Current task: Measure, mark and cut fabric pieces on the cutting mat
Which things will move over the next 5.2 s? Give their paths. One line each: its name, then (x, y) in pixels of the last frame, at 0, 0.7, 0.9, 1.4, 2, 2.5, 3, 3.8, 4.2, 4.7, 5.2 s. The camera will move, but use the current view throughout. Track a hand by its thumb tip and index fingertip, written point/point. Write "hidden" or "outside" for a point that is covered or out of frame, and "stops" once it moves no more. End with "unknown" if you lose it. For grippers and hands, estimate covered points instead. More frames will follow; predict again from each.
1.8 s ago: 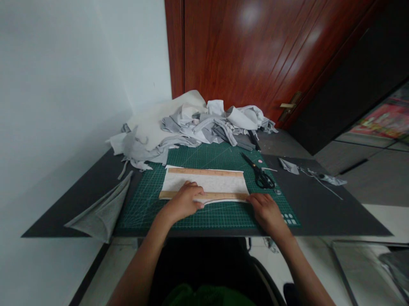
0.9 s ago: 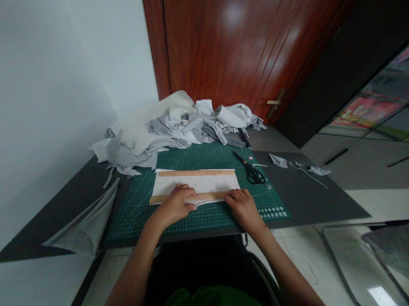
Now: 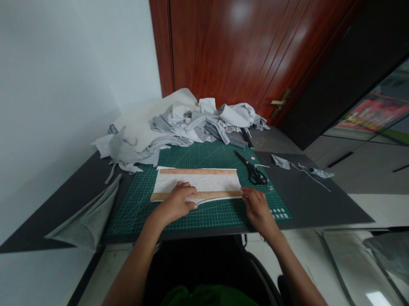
left hand: (195, 206)/(197, 199) (201, 193)/(193, 202) (201, 193)/(194, 201) (201, 194)/(194, 202) stops
right hand: (246, 199)/(240, 199) (249, 216)/(240, 214) (248, 213)/(241, 213) (248, 197)/(243, 197) (252, 197)/(246, 196) (249, 196)/(246, 195) (248, 194)/(245, 195) (249, 197)/(244, 199) (248, 197)/(244, 198) (251, 200)/(241, 198) (255, 203)/(242, 198)

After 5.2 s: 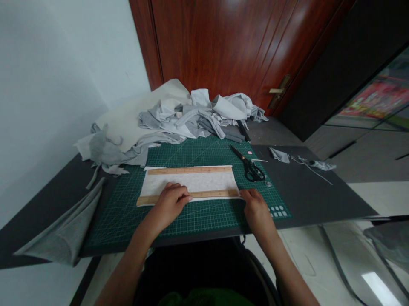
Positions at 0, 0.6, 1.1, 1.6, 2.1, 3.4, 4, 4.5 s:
right hand: (251, 202)/(238, 197) (253, 197)/(244, 194) (245, 201)/(239, 202) (249, 218)/(236, 217) (235, 213)/(227, 212) (232, 213)/(226, 212) (227, 213)/(224, 209) (233, 197)/(233, 200)

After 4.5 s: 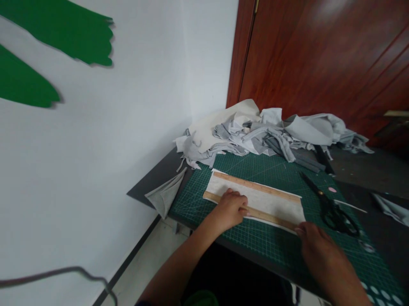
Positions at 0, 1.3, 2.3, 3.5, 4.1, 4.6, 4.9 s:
right hand: (300, 229)/(298, 233) (296, 233)/(296, 234) (290, 234)/(288, 231) (280, 234)/(276, 227) stops

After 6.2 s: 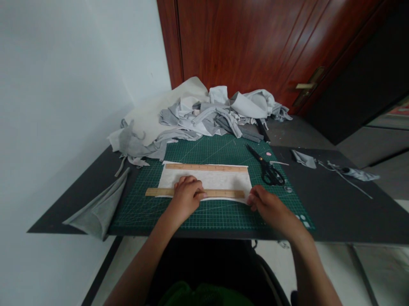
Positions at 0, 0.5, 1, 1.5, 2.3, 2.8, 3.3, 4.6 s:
right hand: (252, 195)/(251, 200) (251, 191)/(246, 190) (249, 188)/(245, 187) (249, 188)/(245, 188) (248, 208)/(240, 202) (247, 204)/(240, 201) (226, 203)/(221, 197) (230, 203)/(225, 191)

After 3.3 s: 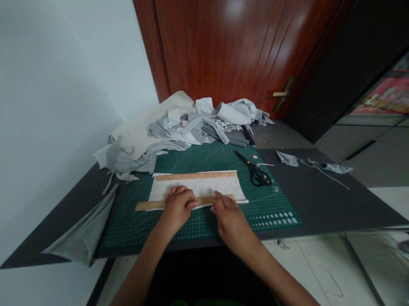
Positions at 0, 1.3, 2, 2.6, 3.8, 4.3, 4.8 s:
wooden ruler: (186, 202) (193, 201) (194, 202) (194, 202) (194, 202) (198, 206) (198, 207)
left hand: (195, 202)/(194, 204) (196, 204)/(196, 200) (195, 205)/(195, 201) (196, 205)/(194, 202) (197, 205)/(194, 204) (200, 207)/(195, 208) (201, 208)/(195, 209)
right hand: (218, 210)/(213, 205) (222, 209)/(216, 198) (216, 224)/(211, 215) (231, 219)/(223, 213) (231, 221)/(225, 217) (233, 218)/(229, 222) (234, 217)/(229, 219)

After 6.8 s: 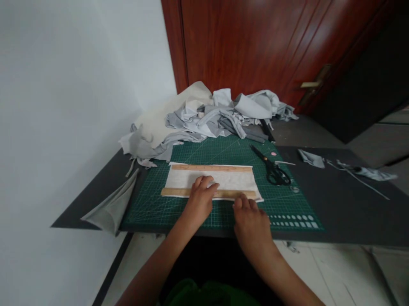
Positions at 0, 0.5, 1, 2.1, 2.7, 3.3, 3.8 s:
right hand: (244, 209)/(238, 202) (243, 210)/(237, 204) (243, 210)/(237, 201) (260, 188)/(259, 194) (260, 189)/(257, 187) (259, 187)/(253, 188) (262, 193)/(255, 196)

